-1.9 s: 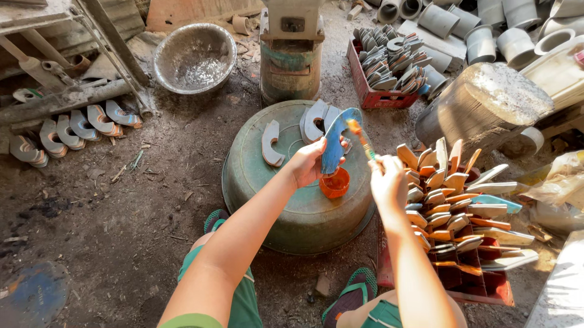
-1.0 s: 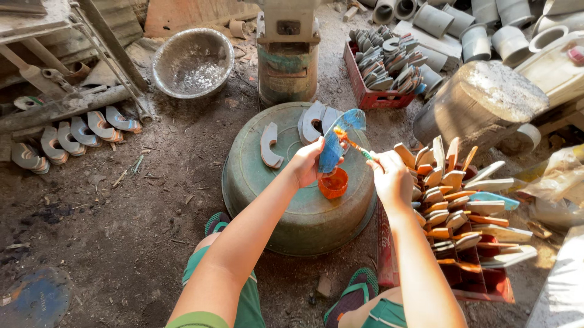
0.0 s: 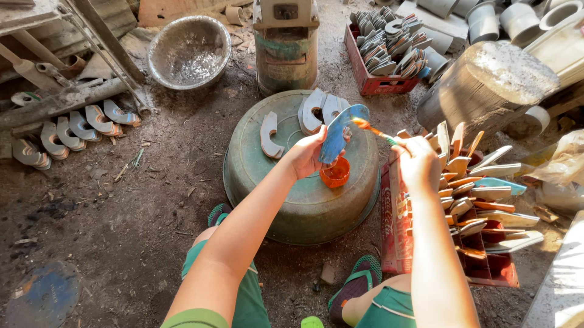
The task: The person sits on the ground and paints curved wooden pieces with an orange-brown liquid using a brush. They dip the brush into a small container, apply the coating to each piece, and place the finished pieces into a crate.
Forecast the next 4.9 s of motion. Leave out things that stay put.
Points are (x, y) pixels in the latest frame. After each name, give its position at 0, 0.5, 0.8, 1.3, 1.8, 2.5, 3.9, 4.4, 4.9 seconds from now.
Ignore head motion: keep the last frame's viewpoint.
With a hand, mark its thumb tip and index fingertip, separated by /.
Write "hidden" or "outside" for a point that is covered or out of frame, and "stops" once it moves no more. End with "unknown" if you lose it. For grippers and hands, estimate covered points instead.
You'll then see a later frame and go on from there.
green-handled brush with orange-stained head: (381, 134) (364, 141) (359, 153) (372, 133) (379, 128) (357, 164) stops
blue curved piece: (338, 133) (332, 125) (333, 127) (339, 133) (332, 123) (338, 131) (538, 245) (549, 267) (526, 251)
bunch of white flat pieces: (516, 242) (516, 242) (516, 242) (516, 242) (516, 242) (516, 242) hidden (520, 231) (498, 227)
left hand: (322, 127)/(341, 134) (320, 126)/(337, 128) (321, 127)/(338, 131) (327, 132)/(342, 133) (319, 125)/(336, 124) (328, 154)/(328, 135) (521, 233)/outside (492, 235)/(491, 235) (478, 231)/(478, 228)
right hand: (392, 148)/(395, 141) (375, 156)/(378, 148) (376, 164)/(378, 154) (386, 147)/(389, 139) (387, 143)/(393, 136) (364, 166)/(370, 167) (504, 241)/(519, 229) (530, 274)/(528, 271) (503, 258)/(501, 254)

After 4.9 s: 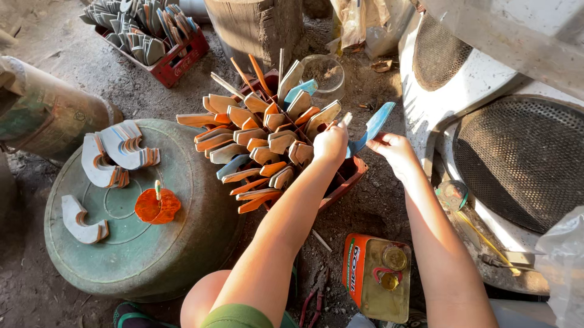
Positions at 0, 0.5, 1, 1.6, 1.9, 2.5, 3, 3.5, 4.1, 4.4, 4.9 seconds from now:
blue curved piece: (373, 128) (366, 123) (358, 142) (356, 141) (345, 138) stops
light gray curved piece: (77, 223) (77, 223) (77, 223) (77, 223) (77, 223) (77, 223) (77, 223) (77, 223) (99, 194) (84, 207) (116, 205)
bunch of white flat pieces: (344, 123) (350, 123) (348, 123) (348, 122) (349, 123) (332, 125) stops
left hand: (339, 136)/(338, 132) (338, 133)/(338, 129) (337, 137)/(337, 131) (335, 138)/(337, 134) (333, 134)/(338, 126) (311, 119)/(320, 109) (90, 169)/(82, 158) (100, 226)/(95, 224) (109, 216)/(105, 216) (106, 197)/(120, 196) (119, 207)/(125, 216)
right hand: (367, 143)/(367, 140) (353, 142)/(354, 139) (347, 152)/(361, 153) (343, 154)/(367, 156) (351, 159)/(366, 156) (358, 158)/(373, 155) (332, 128)/(339, 116) (132, 218)/(134, 201) (127, 197)/(133, 191) (117, 210)/(114, 207) (156, 217)/(157, 219)

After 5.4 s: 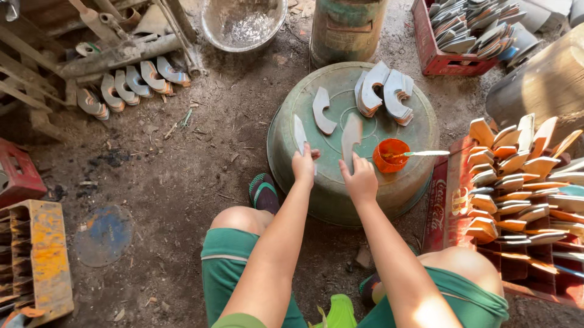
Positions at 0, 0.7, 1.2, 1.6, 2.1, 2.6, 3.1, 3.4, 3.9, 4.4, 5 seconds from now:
green-handled brush with orange-stained head: (418, 154) (418, 154) (418, 154) (418, 154) (418, 154) (406, 152) (400, 147) (416, 142) (430, 150) (437, 150) (438, 144)
light gray curved piece: (300, 136) (333, 100) (383, 83) (439, 107) (430, 130) (395, 102) (387, 118) (387, 117) (389, 105) (389, 110) (390, 105)
left hand: (310, 142)/(315, 147) (325, 107)/(328, 109) (368, 110)/(367, 84) (405, 132)/(409, 103) (388, 159)/(403, 130) (360, 130)/(364, 123) (359, 151)/(360, 137) (357, 137)/(360, 133) (354, 131)/(359, 125) (358, 131)/(368, 121) (372, 146)/(374, 115)
right hand: (339, 165)/(349, 161) (352, 154)/(361, 127) (396, 106)/(411, 92) (450, 95)/(441, 83) (448, 100)/(438, 98) (415, 144)/(420, 135) (411, 139)/(410, 144) (426, 147)/(433, 146) (442, 167)/(444, 164) (443, 167)/(442, 151) (429, 161)/(430, 158)

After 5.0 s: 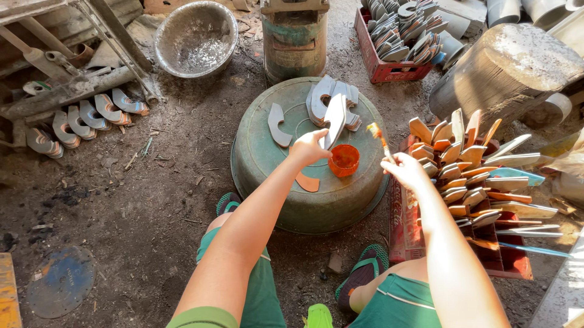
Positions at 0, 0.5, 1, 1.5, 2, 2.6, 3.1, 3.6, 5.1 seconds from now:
green-handled brush with orange-stained head: (385, 148) (375, 147) (381, 134) (352, 144) (369, 132) (387, 123) (379, 116) (371, 125) (368, 143)
light gray curved piece: (336, 118) (334, 125) (336, 120) (342, 122) (348, 124) (356, 128) (356, 128) (352, 130) (348, 128)
left hand: (328, 157)/(326, 130) (334, 167)/(328, 140) (312, 152)/(321, 135) (318, 149)/(326, 136) (312, 150)/(328, 135) (329, 158)/(344, 140) (327, 155)/(343, 138) (320, 150)/(336, 137) (318, 148)/(323, 143)
right hand: (382, 165)/(383, 161) (372, 155)/(369, 160) (391, 145)/(378, 147) (369, 153)/(370, 147) (379, 150)/(379, 143) (385, 134)/(380, 130) (386, 135)/(385, 130) (384, 143)/(386, 137) (377, 152)/(378, 145)

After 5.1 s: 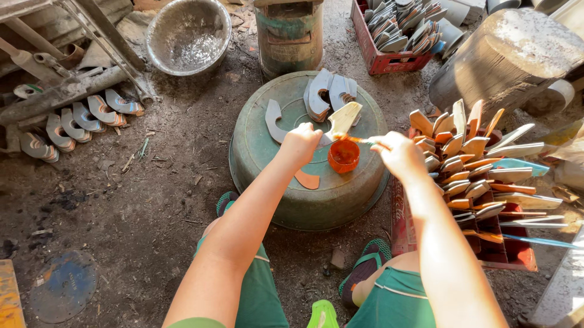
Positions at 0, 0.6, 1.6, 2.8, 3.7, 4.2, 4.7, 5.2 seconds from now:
green-handled brush with orange-stained head: (360, 140) (367, 132) (374, 126) (382, 121) (372, 133) (369, 127) (356, 132) (363, 142)
light gray curved piece: (342, 122) (348, 132) (344, 118) (351, 119) (344, 122) (324, 112) (316, 142) (310, 141)
left hand: (313, 144)/(317, 139) (317, 146)/(321, 141) (315, 141)/(321, 133) (319, 142)/(323, 137) (312, 145)/(323, 134) (321, 140)/(321, 124) (304, 160)/(320, 149) (298, 158)/(314, 149)
right hand: (372, 146)/(373, 139) (376, 140)/(378, 132) (379, 138)/(380, 131) (388, 137)/(387, 129) (383, 141)/(382, 132) (378, 139)/(376, 129) (363, 144)/(363, 136) (376, 142)/(375, 144)

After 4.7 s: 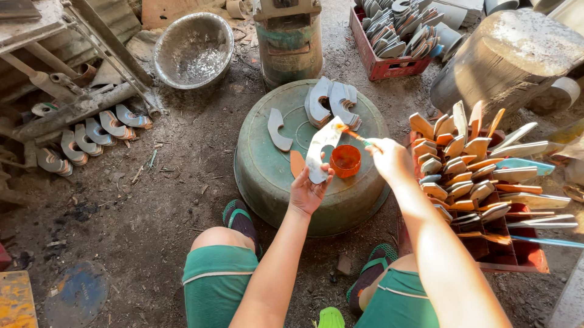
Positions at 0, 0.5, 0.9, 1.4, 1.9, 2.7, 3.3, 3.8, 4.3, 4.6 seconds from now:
green-handled brush with orange-stained head: (358, 137) (366, 147) (350, 157) (389, 153) (370, 142) (347, 152) (367, 144) (353, 159) (385, 147) (383, 135)
light gray curved piece: (318, 147) (313, 146) (318, 148) (320, 143) (329, 146) (335, 143) (323, 137) (318, 139) (327, 140) (336, 142)
left hand: (307, 164)/(323, 154) (301, 162)/(317, 154) (305, 164)/(321, 156) (307, 162)/(323, 154) (314, 165)/(330, 158) (318, 161)/(332, 154) (307, 155)/(323, 146) (303, 158)/(319, 148) (311, 158)/(326, 150) (316, 159)/(333, 152)
right hand: (365, 148)/(364, 140) (378, 146)/(378, 148) (365, 152)/(369, 154) (396, 162)/(390, 164) (371, 155)/(377, 153) (362, 156)/(367, 151) (379, 153)/(382, 149) (366, 153)/(370, 155) (396, 157)/(394, 156) (390, 149)/(395, 145)

